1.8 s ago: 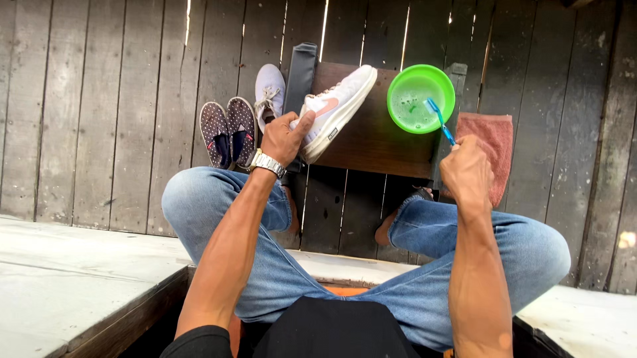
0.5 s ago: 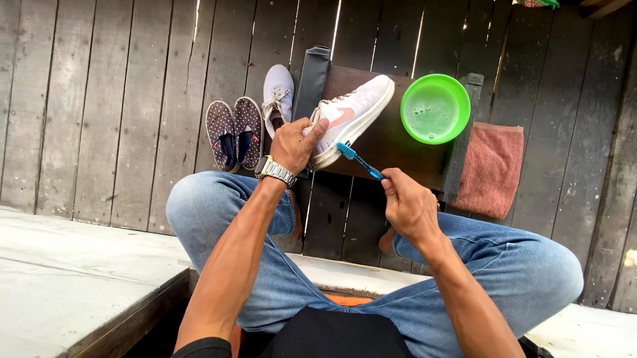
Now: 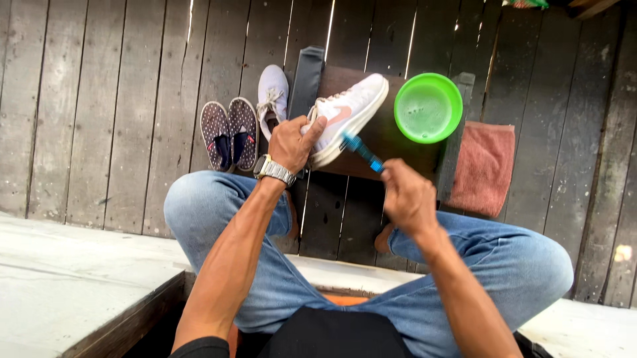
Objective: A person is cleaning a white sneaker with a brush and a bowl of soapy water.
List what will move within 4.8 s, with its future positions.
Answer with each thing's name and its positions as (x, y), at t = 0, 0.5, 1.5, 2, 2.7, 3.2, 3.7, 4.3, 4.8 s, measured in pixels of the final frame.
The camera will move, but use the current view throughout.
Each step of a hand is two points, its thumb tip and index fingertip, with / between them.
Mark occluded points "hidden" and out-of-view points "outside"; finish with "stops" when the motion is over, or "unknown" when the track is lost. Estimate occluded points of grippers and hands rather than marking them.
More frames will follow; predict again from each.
white sneaker with pink swoosh: (344, 115) (344, 113) (345, 121) (343, 121) (343, 119) (345, 118) (348, 115) (352, 109) (361, 98)
blue toothbrush: (364, 152) (375, 143) (362, 167) (356, 172) (373, 149) (362, 158) (356, 166) (361, 162) (426, 119)
left hand: (324, 120)/(308, 139) (326, 120)/(309, 139) (331, 120)/(316, 139) (331, 116)/(318, 136) (329, 117)/(318, 138) (330, 117)/(319, 138) (330, 115)/(318, 135) (332, 113)/(321, 134) (331, 110)/(328, 133)
right hand: (384, 172)/(384, 167) (396, 162)/(395, 161) (387, 184)/(386, 185) (385, 183)/(383, 186) (394, 167)/(394, 165) (386, 175)/(385, 176) (382, 182)/(381, 178) (387, 178)/(384, 177) (439, 140)/(435, 145)

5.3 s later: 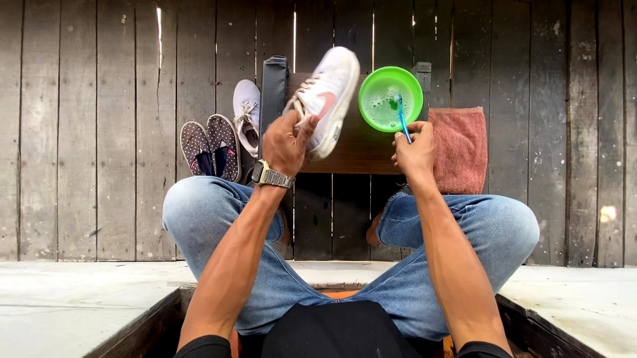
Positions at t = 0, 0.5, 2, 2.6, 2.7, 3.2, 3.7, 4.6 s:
white sneaker with pink swoosh: (325, 101) (300, 100) (157, 78) (205, 137) (206, 136) (208, 131) stops
reddish-pink towel: (459, 149) (459, 149) (459, 149) (459, 149) (459, 149) (459, 149) (459, 149) (358, 168)
left hand: (317, 117)/(300, 132) (316, 129)/(296, 135) (171, 130)/(154, 116) (224, 177)/(213, 169) (225, 176)/(213, 164) (83, 176)/(75, 159) (360, 206)/(351, 193) (372, 228)/(376, 213)
right hand: (400, 134)/(409, 129) (400, 136)/(418, 118) (404, 128)/(411, 120) (395, 124)/(401, 115) (396, 124)/(402, 114) (388, 95)/(391, 87) (382, 148)/(386, 145) (396, 161)/(403, 139)

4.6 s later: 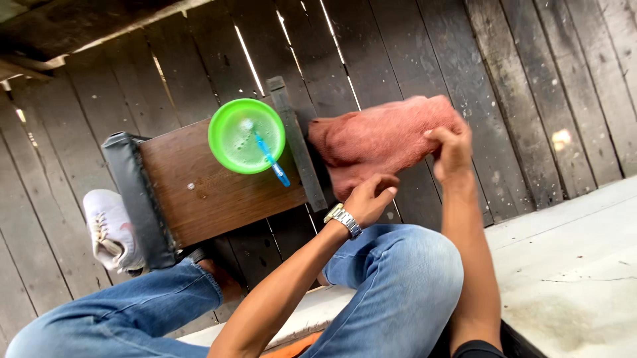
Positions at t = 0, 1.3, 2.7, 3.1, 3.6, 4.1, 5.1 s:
white sneaker with pink swoosh: (112, 232) (112, 232) (112, 232) (112, 232) (112, 232) (257, 87) (359, 44)
blue toothbrush: (269, 155) (269, 155) (269, 155) (269, 155) (269, 155) (269, 155) (444, 90)
reddish-pink towel: (386, 141) (392, 138) (348, 108) (344, 99) (352, 84) (346, 78) (370, 87)
left hand: (395, 190)/(398, 180) (320, 112)/(323, 101) (315, 110)/(298, 90) (319, 75)/(306, 62) (318, 68)/(299, 73) (270, 109)/(260, 113) (337, 104)/(327, 90)
right hand: (425, 132)/(434, 113) (480, 135)/(496, 111) (389, 92)/(392, 80) (390, 73)/(392, 58) (388, 54)/(399, 27) (333, 105)/(346, 79) (433, 113)/(454, 105)

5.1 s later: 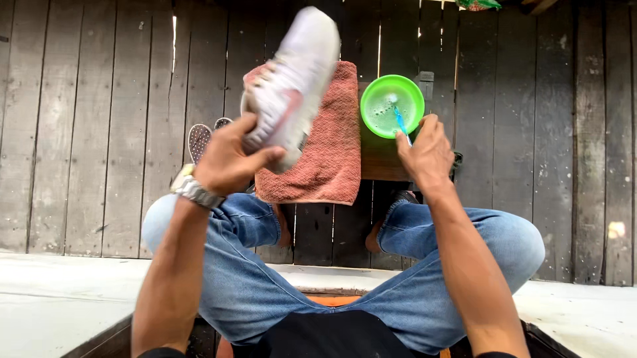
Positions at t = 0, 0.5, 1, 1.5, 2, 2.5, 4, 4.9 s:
white sneaker with pink swoosh: (292, 87) (316, 129) (317, 122) (315, 124) (313, 117) (312, 115) (300, 123) (305, 124)
blue toothbrush: (401, 121) (411, 125) (410, 122) (409, 123) (408, 126) (408, 125) (320, 156) (326, 152)
left hand: (280, 152)/(270, 136) (302, 156)/(294, 142) (305, 143)/(293, 134) (307, 143)/(294, 137) (307, 136)/(293, 134) (306, 136)/(293, 137) (278, 136)/(277, 147) (286, 133)/(284, 145)
right hand: (400, 137)/(421, 127) (420, 143)/(424, 138) (424, 145)/(429, 141) (420, 146)/(424, 144) (423, 147)/(417, 148) (416, 148)/(414, 151) (338, 167)/(338, 175) (344, 166)/(343, 172)

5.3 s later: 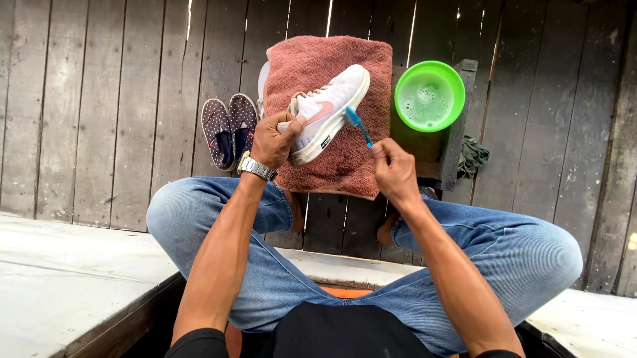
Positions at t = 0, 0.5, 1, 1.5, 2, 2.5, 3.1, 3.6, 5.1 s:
blue toothbrush: (360, 127) (358, 128) (339, 151) (338, 155) (349, 154) (361, 152) (349, 164) (354, 167) (369, 155)
left hand: (302, 120)/(300, 131) (308, 114)/(304, 127) (303, 120)/(301, 133) (304, 116)/(302, 129) (317, 116)/(312, 128) (321, 115)/(317, 127) (319, 114)/(315, 128) (323, 115)/(319, 129) (326, 119)/(324, 120)
right hand: (375, 147)/(371, 157) (373, 145)/(371, 156) (357, 166)/(355, 174) (358, 169)/(358, 179) (371, 169)/(370, 178) (382, 168)/(381, 175) (371, 179)/(374, 186) (377, 180)/(379, 189) (389, 170)/(390, 179)

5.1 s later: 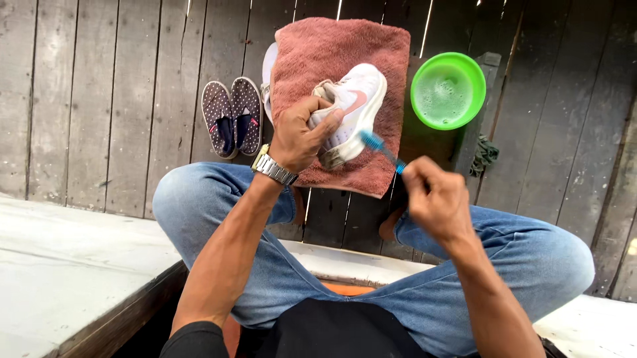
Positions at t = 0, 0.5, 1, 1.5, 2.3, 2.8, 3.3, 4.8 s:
blue toothbrush: (385, 152) (386, 144) (384, 145) (380, 141) (377, 142) (377, 144) (373, 144) (359, 156)
left hand: (341, 110)/(338, 111) (337, 113)/(334, 114) (336, 113)/(334, 115) (331, 112)/(328, 117) (331, 111)/(328, 116) (331, 111)/(328, 117) (330, 110)/(326, 117) (319, 110)/(316, 116)
right hand: (406, 170)/(405, 179) (409, 163)/(406, 172) (408, 162)/(405, 172) (402, 160)/(403, 170) (401, 161)/(397, 170) (400, 162)/(398, 172) (395, 162)/(395, 172) (381, 172)/(382, 183)

